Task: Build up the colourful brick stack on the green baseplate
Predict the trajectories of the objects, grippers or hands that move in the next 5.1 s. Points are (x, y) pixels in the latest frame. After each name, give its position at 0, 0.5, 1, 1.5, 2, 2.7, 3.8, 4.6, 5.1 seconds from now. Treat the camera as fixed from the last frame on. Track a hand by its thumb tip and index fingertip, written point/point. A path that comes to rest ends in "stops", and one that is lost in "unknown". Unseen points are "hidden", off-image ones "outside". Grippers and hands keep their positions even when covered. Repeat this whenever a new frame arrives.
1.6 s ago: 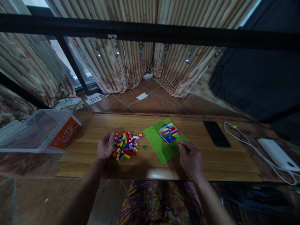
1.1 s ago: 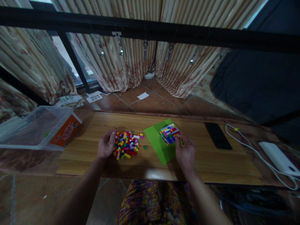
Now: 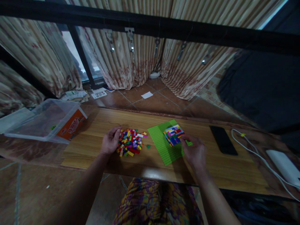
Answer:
small dark brick: (180, 139) (179, 138) (188, 138) (184, 141) (182, 142) (182, 140) (180, 137) hidden hidden
right hand: (183, 138)/(181, 137) (182, 138)/(180, 137) (189, 139)/(189, 137) (185, 141)/(187, 136) (182, 142)/(187, 137) (182, 139)/(186, 135) (179, 135)/(182, 133) (158, 141)/(156, 138) (137, 139)/(135, 140)

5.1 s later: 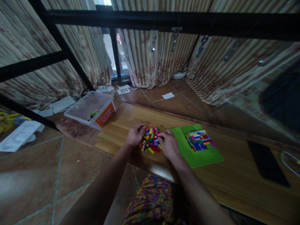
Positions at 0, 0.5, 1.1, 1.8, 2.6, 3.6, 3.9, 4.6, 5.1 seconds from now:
green baseplate with colourful brick stack: (195, 144) (195, 144) (195, 144) (195, 144) (195, 144) (195, 144) (198, 148) (203, 149) (203, 149)
small red brick: (157, 136) (195, 151) (208, 148) (206, 145) (208, 144) hidden hidden hidden hidden
right hand: (159, 137)/(156, 138) (194, 153)/(193, 151) (210, 149)/(207, 147) (208, 145)/(205, 147) (209, 143)/(212, 147) (192, 145)/(208, 132) (196, 150)/(209, 134) (167, 138)/(161, 130) (161, 140)/(157, 139)

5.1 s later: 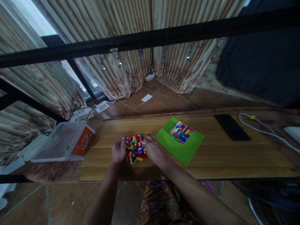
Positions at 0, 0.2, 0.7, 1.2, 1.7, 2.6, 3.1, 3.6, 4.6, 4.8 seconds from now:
long white brick: (143, 144) (145, 144) (152, 142) (191, 142) (186, 139) (185, 138) stops
right hand: (147, 145)/(142, 145) (147, 144)/(143, 146) (154, 141)/(151, 144) (193, 143)/(191, 142) (191, 140)/(189, 140) (189, 140)/(187, 140) (187, 139)/(186, 140) (187, 139)/(186, 139) (188, 141)/(183, 138) (191, 147)/(186, 143)

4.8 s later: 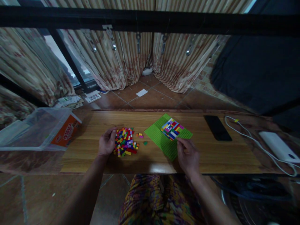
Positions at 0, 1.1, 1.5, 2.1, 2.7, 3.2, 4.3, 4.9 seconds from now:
small dark green piece: (145, 143) (147, 145) (155, 145) (174, 142) (175, 138) (174, 136) hidden hidden
right hand: (179, 144)/(175, 140) (147, 145)/(145, 146) (156, 148)/(154, 147) (176, 144)/(172, 142) (176, 139)/(177, 134) (175, 138)/(174, 138) (168, 152)/(165, 149) (131, 159)/(128, 158)

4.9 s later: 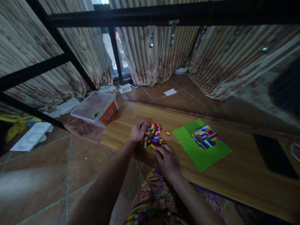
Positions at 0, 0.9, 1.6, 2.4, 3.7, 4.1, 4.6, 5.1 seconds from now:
long yellow brick: (154, 147) (174, 150) (218, 150) (214, 143) (211, 143) (215, 146) (205, 141) (207, 143)
right hand: (157, 151)/(154, 150) (176, 152)/(174, 151) (223, 155)/(222, 153) (220, 147)/(216, 147) (216, 147)/(215, 143) (220, 150)/(217, 147) (210, 146)/(206, 143) (212, 148)/(214, 143)

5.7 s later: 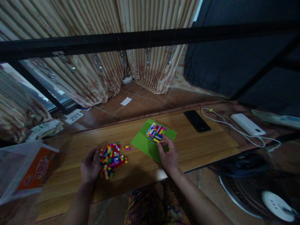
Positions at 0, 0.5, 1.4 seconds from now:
long yellow brick: (157, 141) (151, 144) (141, 160)
right hand: (161, 144)/(162, 137) (156, 148)/(153, 145) (146, 162)/(142, 161)

